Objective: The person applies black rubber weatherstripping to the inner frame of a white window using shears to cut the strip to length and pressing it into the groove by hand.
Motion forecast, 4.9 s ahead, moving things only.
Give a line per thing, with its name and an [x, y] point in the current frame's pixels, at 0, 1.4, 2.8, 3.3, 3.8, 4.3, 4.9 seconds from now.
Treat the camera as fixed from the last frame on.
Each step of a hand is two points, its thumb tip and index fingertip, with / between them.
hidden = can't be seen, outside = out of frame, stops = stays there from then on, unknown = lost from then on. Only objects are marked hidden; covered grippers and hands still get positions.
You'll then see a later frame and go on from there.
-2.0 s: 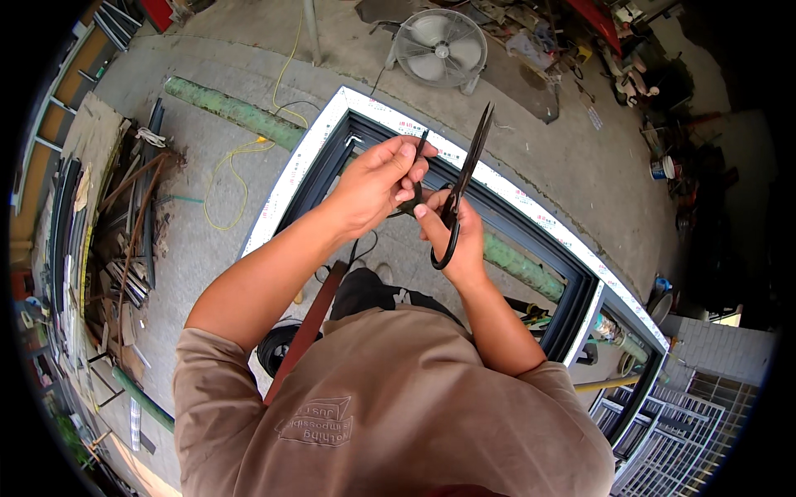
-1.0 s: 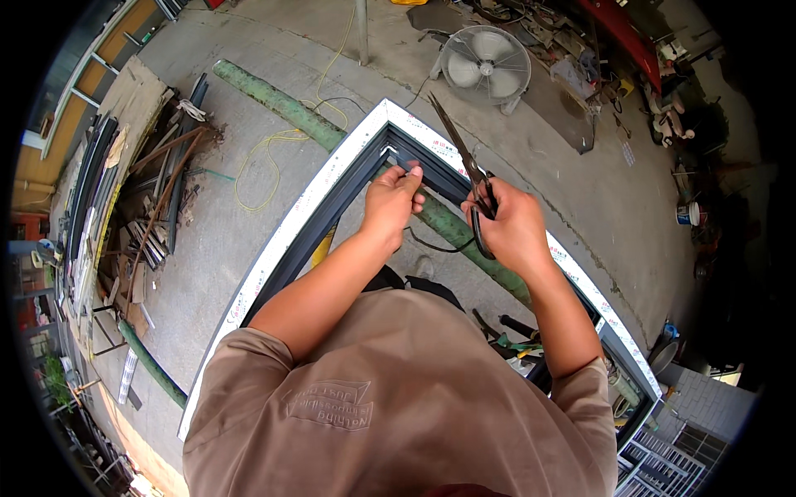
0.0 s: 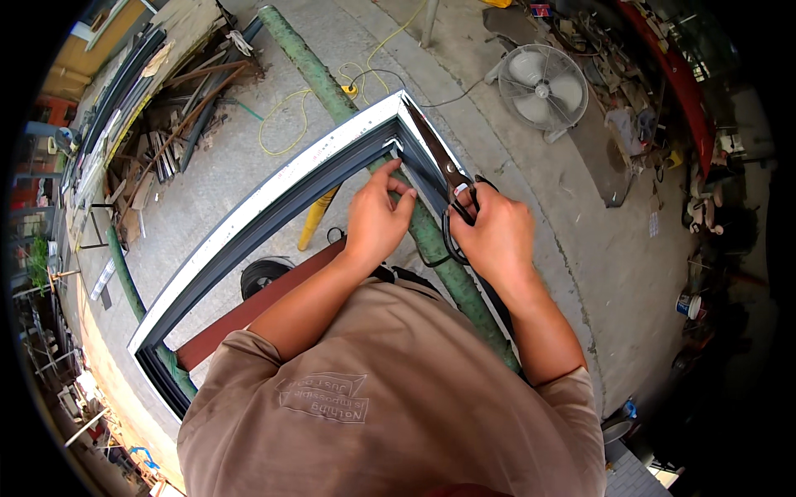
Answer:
black-handled metal shears: [453, 175] [442, 174] [444, 176] [442, 175] stops
left hand: [412, 194]/[397, 165] [401, 186]/[402, 159] [406, 191]/[414, 170] [399, 181]/[408, 172] [397, 181]/[401, 160] [399, 182]/[395, 153] [390, 180]/[385, 150]

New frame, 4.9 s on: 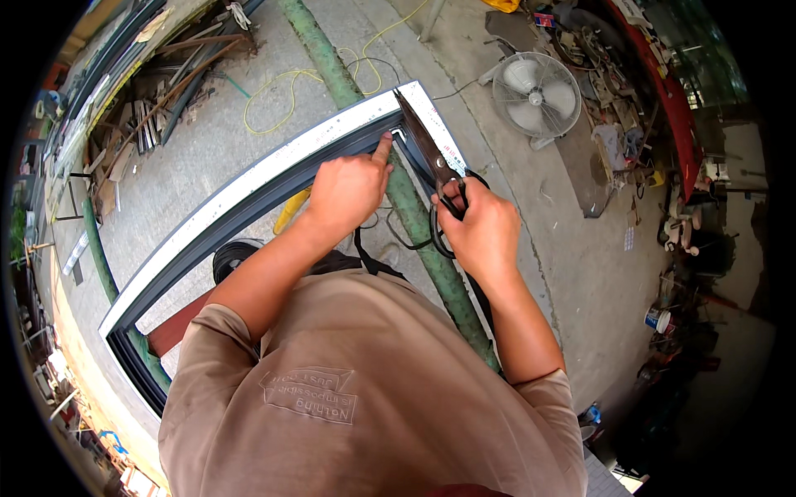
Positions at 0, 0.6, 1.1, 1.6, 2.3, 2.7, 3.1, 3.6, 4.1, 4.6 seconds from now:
black-handled metal shears: [442, 166] [442, 161] [439, 163] [437, 175] [467, 316] [497, 367] [484, 331] [532, 349] [510, 335] [469, 297]
black rubber weatherstrip: [423, 171] [424, 174] [423, 174] [421, 183] [435, 250] [449, 276] [447, 270] [484, 253] [473, 264] [469, 254]
left hand: [387, 170]/[386, 138] [395, 191]/[401, 149] [387, 193]/[402, 150] [384, 201]/[407, 157] [383, 195]/[410, 153] [375, 184]/[407, 145] [370, 158]/[404, 133] [394, 152]/[405, 138] [393, 169]/[405, 141] [387, 166]/[405, 135]
right hand: [441, 204]/[453, 198] [441, 200]/[455, 194] [438, 202]/[450, 195] [430, 219]/[448, 209] [433, 327]/[450, 322] [470, 364]/[474, 362] [463, 349]/[472, 344] [512, 336]/[522, 335] [486, 347]/[504, 338] [467, 325]/[477, 320]

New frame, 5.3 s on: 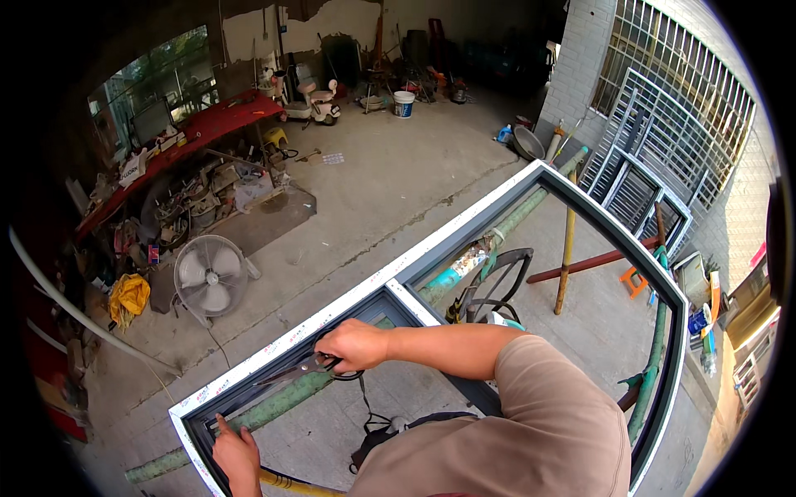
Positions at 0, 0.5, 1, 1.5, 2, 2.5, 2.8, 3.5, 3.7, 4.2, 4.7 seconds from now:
black-handled metal shears: [307, 365] [305, 367] [305, 366] [306, 366] [307, 363] [306, 368] [304, 367] [310, 357] [312, 358] [316, 354] [326, 353]
left hand: [242, 433]/[214, 417] [248, 435]/[224, 415] [247, 436]/[225, 417] [253, 434]/[228, 411] [248, 435]/[231, 412] [253, 436]/[237, 410] [256, 436]/[239, 407] [260, 432]/[245, 401] [261, 434]/[252, 398] [259, 432]/[252, 398] [267, 431]/[254, 398]

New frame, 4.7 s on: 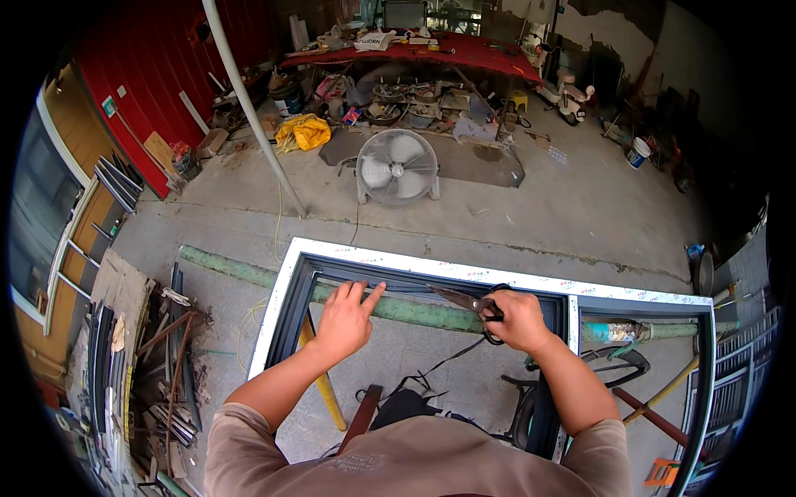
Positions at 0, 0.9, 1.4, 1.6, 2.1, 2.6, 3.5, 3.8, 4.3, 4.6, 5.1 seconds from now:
black-handled metal shears: [476, 304] [465, 307] [464, 315] [462, 313] [460, 312] [482, 314] [483, 314] [483, 314] [490, 308] [506, 304] [504, 304]
black rubber weatherstrip: [423, 291] [419, 288] [435, 293] [434, 292] [433, 293] [439, 292] [444, 295] [445, 296] [447, 291] [452, 297] [452, 296]
left hand: [362, 318]/[381, 286] [358, 318]/[368, 288] [377, 322]/[379, 292] [373, 320]/[377, 292] [375, 319]/[379, 291] [402, 321]/[401, 295] [408, 333]/[406, 296] [404, 329]/[405, 295] [420, 331]/[416, 295] [413, 330]/[415, 294] [409, 331]/[416, 293]
right hand: [487, 320]/[487, 307] [480, 324]/[482, 310] [477, 330]/[478, 312] [476, 329]/[477, 312] [475, 327]/[476, 310] [490, 328]/[487, 312] [491, 325]/[486, 312] [491, 325]/[487, 311] [496, 319]/[492, 305] [502, 313]/[501, 297] [504, 316]/[501, 299]

